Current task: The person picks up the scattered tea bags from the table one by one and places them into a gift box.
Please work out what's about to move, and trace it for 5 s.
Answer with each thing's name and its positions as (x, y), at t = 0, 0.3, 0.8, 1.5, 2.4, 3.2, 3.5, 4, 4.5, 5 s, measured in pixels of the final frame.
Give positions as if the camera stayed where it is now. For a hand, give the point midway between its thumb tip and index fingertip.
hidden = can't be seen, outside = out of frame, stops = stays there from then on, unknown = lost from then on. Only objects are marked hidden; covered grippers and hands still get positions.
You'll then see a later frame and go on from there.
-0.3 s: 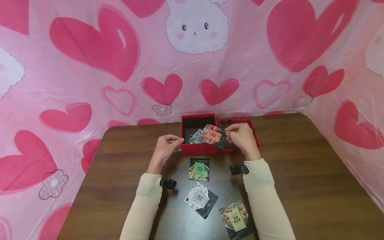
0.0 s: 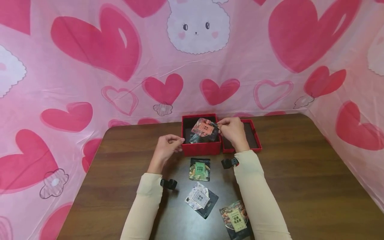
tea bag with orange-red label: (205, 129) (202, 128) (202, 131) (200, 139) stops
right hand: (218, 125) (215, 123) (214, 122) (221, 124) (231, 141) (239, 163) (242, 171) (243, 188) (242, 194) (239, 203)

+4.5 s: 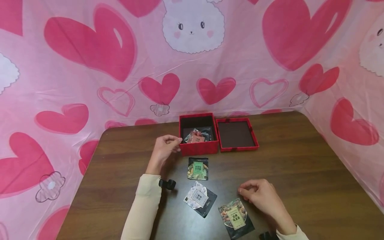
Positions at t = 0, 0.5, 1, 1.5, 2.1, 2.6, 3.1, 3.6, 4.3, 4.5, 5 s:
tea bag with yellow label: (236, 218) (236, 218) (237, 220) (234, 217) (234, 204) (235, 196) (232, 188) (226, 174) (214, 155) (211, 151) (205, 139)
right hand: (240, 192) (237, 201) (238, 204) (238, 204) (241, 192) (244, 182) (241, 174) (235, 162) (224, 145) (220, 141) (215, 130)

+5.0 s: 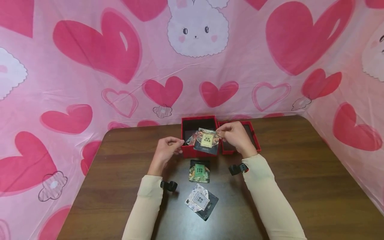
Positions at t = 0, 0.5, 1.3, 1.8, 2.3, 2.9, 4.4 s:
tea bag with yellow label: (207, 141) (202, 128) (202, 134) (202, 138) stops
right hand: (218, 132) (214, 122) (211, 121) (211, 123) (213, 129) (212, 141) (207, 164)

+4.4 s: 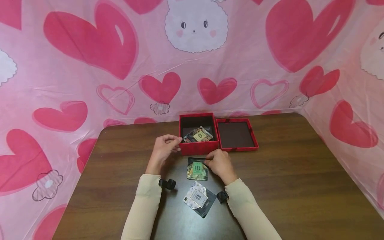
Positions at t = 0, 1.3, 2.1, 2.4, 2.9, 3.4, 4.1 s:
tea bag with green label: (197, 169) (201, 168) (202, 168) (202, 162) (203, 157) (202, 145) (200, 126)
right hand: (205, 161) (210, 161) (212, 159) (213, 153) (213, 147) (212, 136) (210, 118)

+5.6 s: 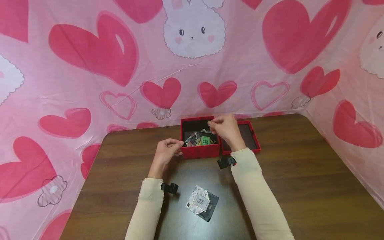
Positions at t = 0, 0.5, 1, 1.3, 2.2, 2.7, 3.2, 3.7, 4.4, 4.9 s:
white and black tea bag: (202, 203) (202, 203) (202, 203) (202, 203) (202, 203) (201, 201) (202, 200) (205, 197) (207, 185) (205, 162)
right hand: (209, 124) (212, 137) (215, 161) (216, 171) (215, 196) (215, 203) (216, 200) (218, 192) (221, 178) (219, 158)

